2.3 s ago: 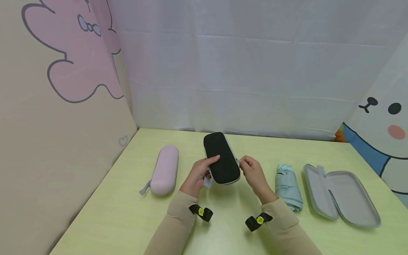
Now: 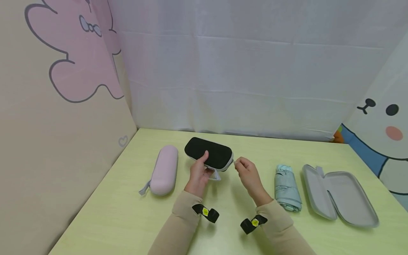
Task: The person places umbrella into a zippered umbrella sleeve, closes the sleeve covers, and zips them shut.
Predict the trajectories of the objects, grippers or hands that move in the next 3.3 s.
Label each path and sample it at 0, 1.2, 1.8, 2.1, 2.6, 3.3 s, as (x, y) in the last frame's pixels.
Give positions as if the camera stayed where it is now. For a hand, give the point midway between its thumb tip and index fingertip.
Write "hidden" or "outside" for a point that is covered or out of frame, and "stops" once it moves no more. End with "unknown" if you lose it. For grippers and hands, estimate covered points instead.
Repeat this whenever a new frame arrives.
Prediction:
black zippered umbrella case: (209, 154) (205, 153) (205, 154) (209, 150) (216, 162) (214, 175)
left hand: (207, 152) (205, 151) (206, 152) (208, 149) (208, 157) (208, 174)
right hand: (234, 165) (229, 168) (224, 171) (222, 175) (226, 171) (222, 185)

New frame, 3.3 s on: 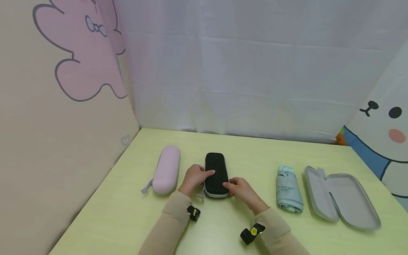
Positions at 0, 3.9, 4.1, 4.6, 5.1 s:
folded mint green umbrella: (289, 189) (282, 188) (282, 188) (279, 188) hidden
mint green zippered umbrella case with gray lining: (339, 198) (298, 189) (298, 188) (284, 186) (279, 184)
left hand: (210, 174) (280, 188) (276, 191) (268, 177) (269, 179)

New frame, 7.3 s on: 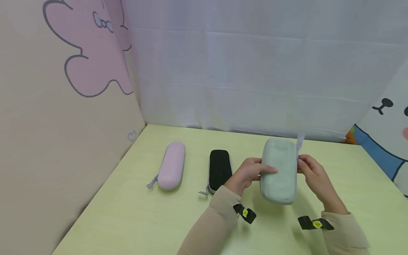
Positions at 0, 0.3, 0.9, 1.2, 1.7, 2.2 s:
mint green zippered umbrella case with gray lining: (279, 171) (275, 170) (270, 166) (268, 163) (266, 160) (262, 160)
left hand: (274, 167) (271, 165) (264, 160) (262, 159) (259, 156) (256, 156)
right hand: (295, 160) (291, 161) (287, 158) (285, 159) (283, 160) (279, 162)

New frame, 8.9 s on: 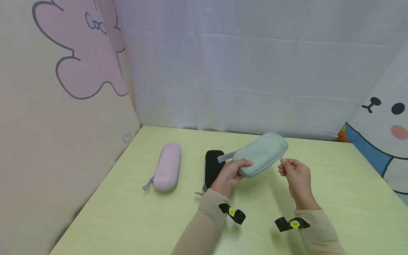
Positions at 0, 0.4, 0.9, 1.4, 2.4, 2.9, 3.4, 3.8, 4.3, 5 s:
mint green zippered umbrella case with gray lining: (260, 154) (259, 153) (258, 152) (256, 151) (254, 149) (252, 148) (254, 151) (253, 150) stops
right hand: (280, 160) (274, 163) (270, 164) (265, 167) (266, 164) (261, 167) (262, 168) (261, 170) (264, 167) (260, 169)

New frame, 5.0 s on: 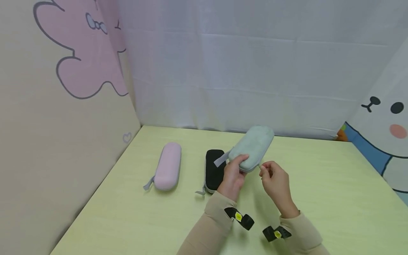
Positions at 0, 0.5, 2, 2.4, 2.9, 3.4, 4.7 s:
mint green zippered umbrella case with gray lining: (252, 149) (254, 145) (253, 148) (248, 151) (245, 150) stops
right hand: (260, 168) (269, 160) (269, 166) (277, 165) (274, 166) stops

